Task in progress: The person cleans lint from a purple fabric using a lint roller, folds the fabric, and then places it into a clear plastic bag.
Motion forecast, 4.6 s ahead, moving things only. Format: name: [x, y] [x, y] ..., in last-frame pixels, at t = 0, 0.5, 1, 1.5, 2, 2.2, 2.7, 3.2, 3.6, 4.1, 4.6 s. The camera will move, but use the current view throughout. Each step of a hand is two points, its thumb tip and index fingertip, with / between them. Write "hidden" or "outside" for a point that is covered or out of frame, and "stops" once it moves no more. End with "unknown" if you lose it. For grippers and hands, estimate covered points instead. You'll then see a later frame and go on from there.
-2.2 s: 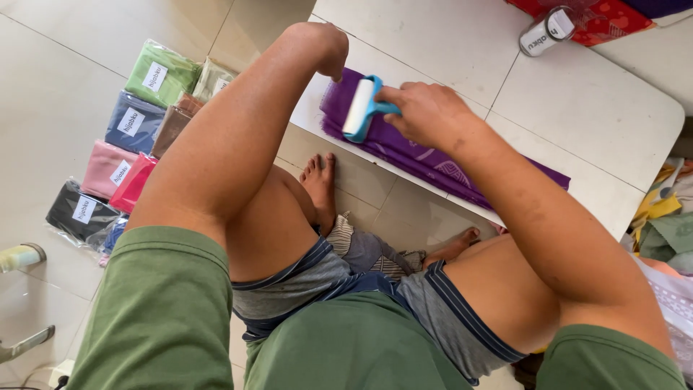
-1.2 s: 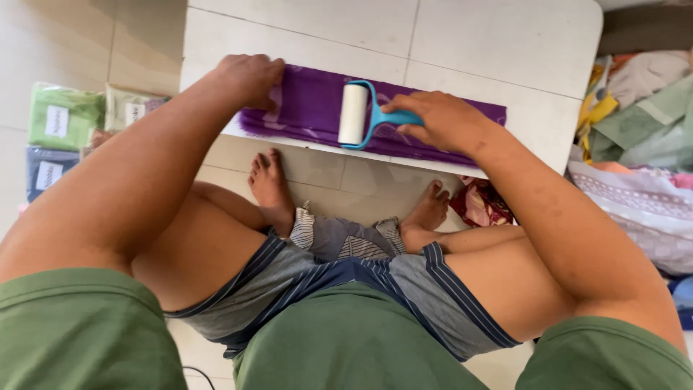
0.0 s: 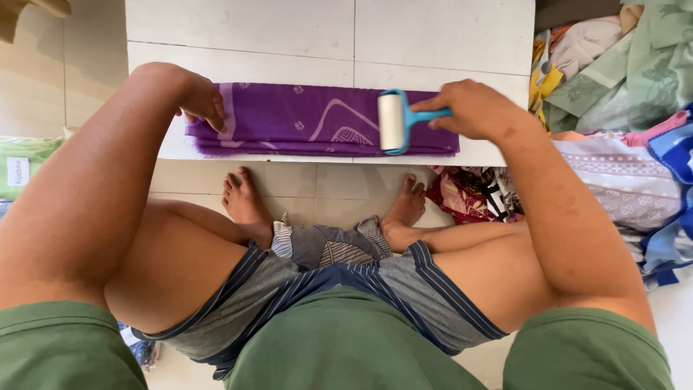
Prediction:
blue-handled lint roller: [405, 119] [441, 102] [272, 101] [275, 106] [459, 121] [461, 127] [339, 128] [217, 133] [372, 129] [479, 7] outside
left hand: [221, 135]/[216, 125] [215, 115]/[202, 112] [202, 64]/[196, 51] [198, 68]/[197, 55] [220, 109]/[224, 108] [218, 132]/[223, 122] [191, 110]/[210, 114] [207, 94]/[217, 94] [214, 114]/[222, 109] [221, 111]/[224, 104] [247, 106]/[253, 77]
right hand: [434, 126]/[415, 110] [473, 109]/[456, 93] [295, 99]/[279, 87] [306, 115]/[288, 96] [493, 132]/[475, 113] [495, 137]/[477, 117] [359, 135]/[348, 118] [247, 143]/[224, 121] [400, 139]/[383, 124] [517, 61]/outside outside

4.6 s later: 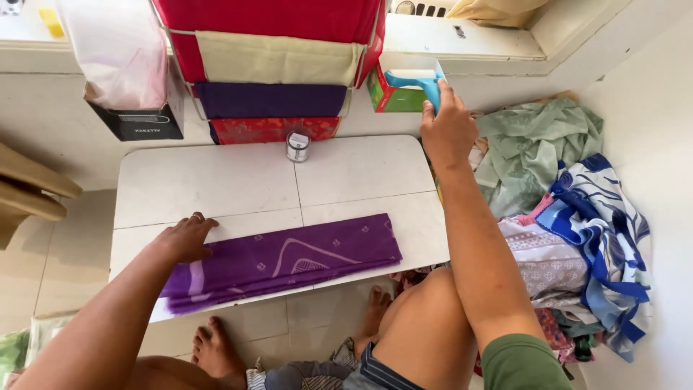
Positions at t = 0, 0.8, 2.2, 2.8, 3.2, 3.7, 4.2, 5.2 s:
blue-handled lint roller: [417, 82] [438, 106] [438, 106] [416, 95] [386, 108] [370, 208] [354, 220] [309, 239]
purple patterned fabric: [284, 261] [281, 259] [275, 238] stops
left hand: [209, 251]/[213, 226] [187, 268]/[192, 253] [181, 285]/[183, 244] [202, 281]/[208, 270] [199, 272]/[203, 266] [202, 278]/[209, 266] [194, 278]/[197, 272] [190, 278]/[193, 270]
right hand: [429, 105]/[441, 81] [377, 235]/[372, 225] [378, 244]/[363, 220] [421, 106]/[436, 77] [418, 131]/[406, 99] [391, 211]/[378, 199] [374, 220]/[362, 214] [324, 237]/[312, 230]

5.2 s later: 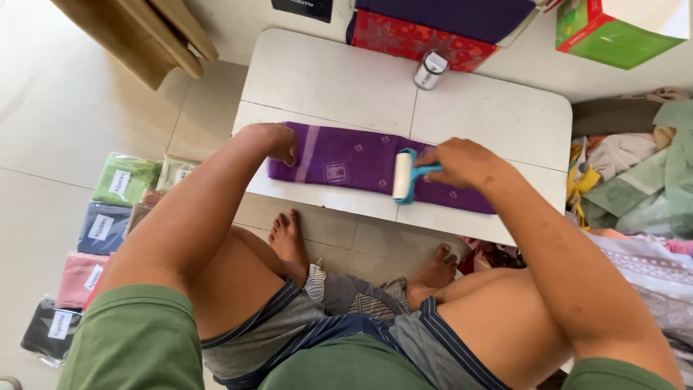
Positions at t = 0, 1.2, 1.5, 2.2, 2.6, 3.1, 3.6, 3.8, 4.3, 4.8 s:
blue-handled lint roller: [410, 174] [341, 164] [312, 156] [321, 156] [376, 146] [296, 140] [355, 146] [397, 158] [507, 186] [521, 190]
left hand: [287, 167]/[291, 160] [276, 155]/[283, 146] [278, 154]/[286, 146] [276, 154]/[285, 145] [278, 151]/[286, 143] [284, 137]/[286, 134] [300, 153]/[310, 147] [299, 175]/[306, 161] [298, 169]/[295, 157] [294, 167]/[288, 154]
right hand: [428, 178]/[417, 166] [354, 167]/[345, 156] [329, 166]/[320, 151] [341, 163]/[328, 150] [395, 146]/[383, 138] [319, 150]/[302, 132] [383, 154]/[368, 139] [426, 166]/[409, 154] [538, 197]/[524, 180] [553, 208]/[537, 188]

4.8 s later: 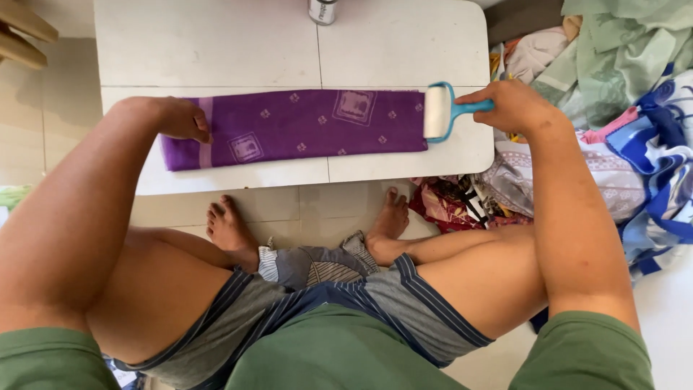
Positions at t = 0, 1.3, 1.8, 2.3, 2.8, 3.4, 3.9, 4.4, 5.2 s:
blue-handled lint roller: [449, 110] [239, 110] [219, 103] [399, 97] outside outside outside stops
purple patterned fabric: [298, 126] [298, 126] [298, 126] [298, 126] [298, 126] [298, 126] [298, 126] [313, 112] [316, 108]
left hand: [210, 148]/[201, 135] [168, 107]/[182, 94] [174, 106]/[186, 95] [217, 131]/[220, 120] [220, 129]/[220, 127] [223, 135]/[224, 133] [219, 128]/[221, 122] [225, 144]/[226, 121] [352, 94]/[331, 71]
right hand: [480, 121]/[462, 104] [291, 98]/[258, 96] [259, 98]/[227, 91] [443, 104]/[416, 92] [512, 38]/outside outside outside [413, 88]/[435, 73] [419, 87]/[429, 91]

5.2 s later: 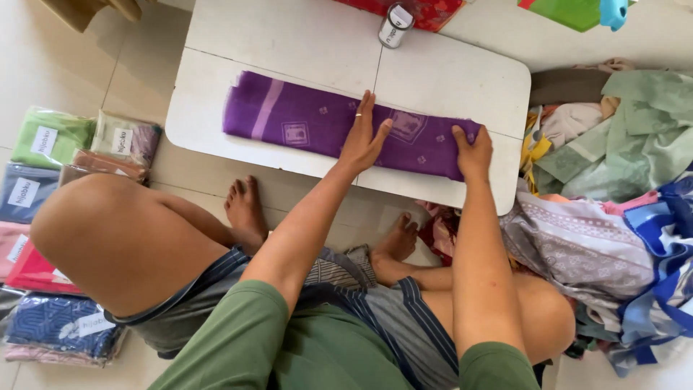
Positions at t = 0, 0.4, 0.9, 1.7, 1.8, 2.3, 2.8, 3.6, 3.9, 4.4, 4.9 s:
blue-handled lint roller: [613, 11] [613, 11] [613, 11] [613, 11] [613, 11] [613, 11] outside [295, 110] [282, 109] [254, 106] [243, 108]
purple patterned fabric: [351, 127] [378, 123] [327, 123] [323, 130] stops
left hand: [387, 121]/[373, 95] [387, 93]/[385, 77] [295, 104]/[289, 105] [325, 123]/[304, 84] [318, 118]/[296, 81] [267, 90]/[262, 73] [265, 128]/[276, 116] [251, 132]/[260, 116] [251, 128]/[255, 107] [240, 122]/[239, 115] [243, 122]/[242, 107]
right hand: [456, 127]/[465, 133] [443, 82]/[458, 62] [339, 107]/[347, 92] [336, 125]/[354, 92] [340, 124]/[357, 90] [546, 4]/[527, 33] outside [328, 117]/[320, 105] [312, 109]/[309, 100] [290, 111]/[284, 96] [282, 115]/[273, 102]

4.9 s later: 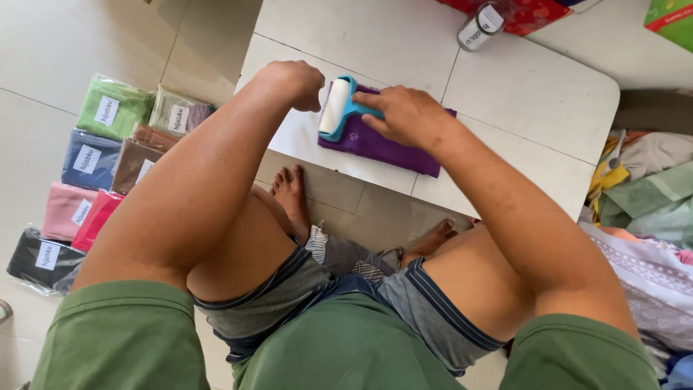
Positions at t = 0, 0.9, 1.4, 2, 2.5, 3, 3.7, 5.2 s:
blue-handled lint roller: [343, 108] [345, 119] [368, 130] [428, 146] [469, 139] [367, 108] [465, 142] outside
left hand: [311, 110]/[311, 92] [323, 103]/[322, 74] [333, 120]/[341, 108] [330, 128]/[333, 109] [325, 124]/[328, 105] [328, 111]/[330, 98] [342, 132]/[346, 113] [355, 126]/[362, 109]
right hand: [366, 116]/[356, 98] [368, 134]/[358, 112] [389, 137]/[377, 119] [445, 156]/[434, 138] [493, 149]/[485, 131] [391, 112]/[378, 96] [494, 158]/[484, 139] [682, 38]/outside

